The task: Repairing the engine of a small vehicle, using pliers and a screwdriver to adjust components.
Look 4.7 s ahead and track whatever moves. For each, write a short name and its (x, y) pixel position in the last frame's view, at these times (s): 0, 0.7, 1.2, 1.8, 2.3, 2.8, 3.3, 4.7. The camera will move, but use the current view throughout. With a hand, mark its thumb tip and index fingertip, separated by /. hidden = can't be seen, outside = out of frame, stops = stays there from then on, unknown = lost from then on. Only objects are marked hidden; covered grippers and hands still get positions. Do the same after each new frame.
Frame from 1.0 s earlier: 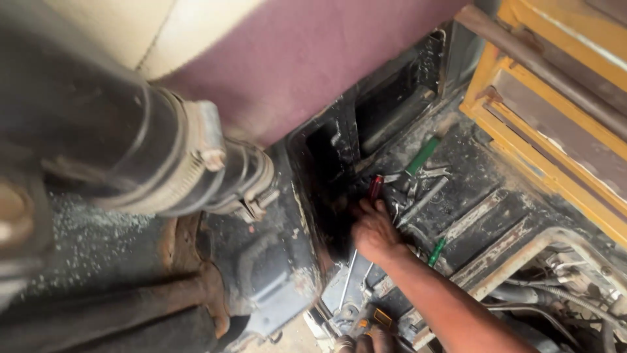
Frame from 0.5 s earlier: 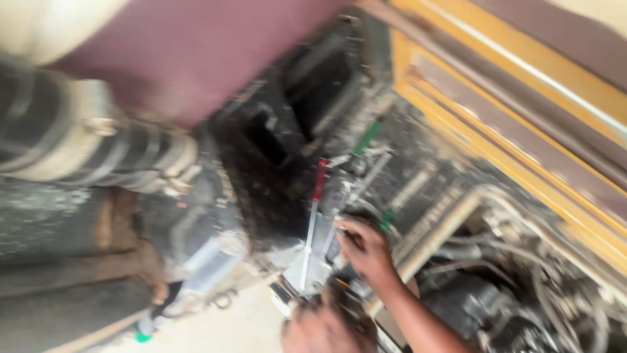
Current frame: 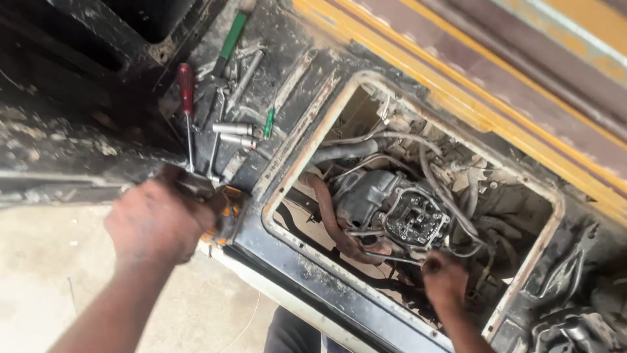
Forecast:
orange and black impact wrench: (221, 211) (226, 223) (225, 227) (215, 234) (219, 218) (197, 200) (225, 216) (435, 352)
silver deep socket: (232, 128) (232, 128) (232, 128) (232, 128) (232, 128) (221, 133) (256, 164) (418, 284)
left hand: (220, 200)/(183, 199) (230, 191)/(188, 185) (230, 190)/(182, 192) (224, 194)/(179, 206) (221, 195)/(175, 195) (210, 210)/(179, 189) (222, 244)/(206, 208) (416, 290)/(420, 319)
right hand: (425, 260)/(427, 254) (428, 235)/(442, 245) (426, 238)/(441, 249) (426, 225)/(438, 219) unknown

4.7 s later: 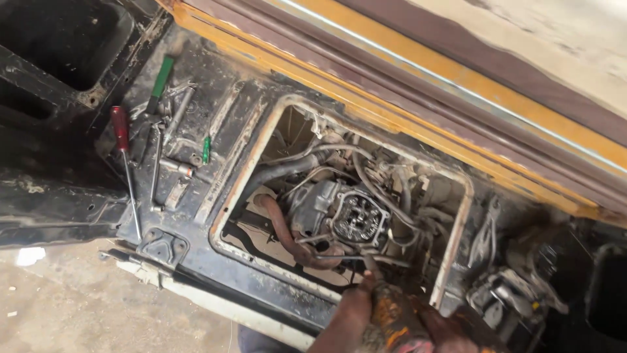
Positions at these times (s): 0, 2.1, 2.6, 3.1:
left hand: (369, 269)/(379, 294) (287, 243)/(275, 243) (286, 241)/(274, 241) (277, 236)/(266, 238)

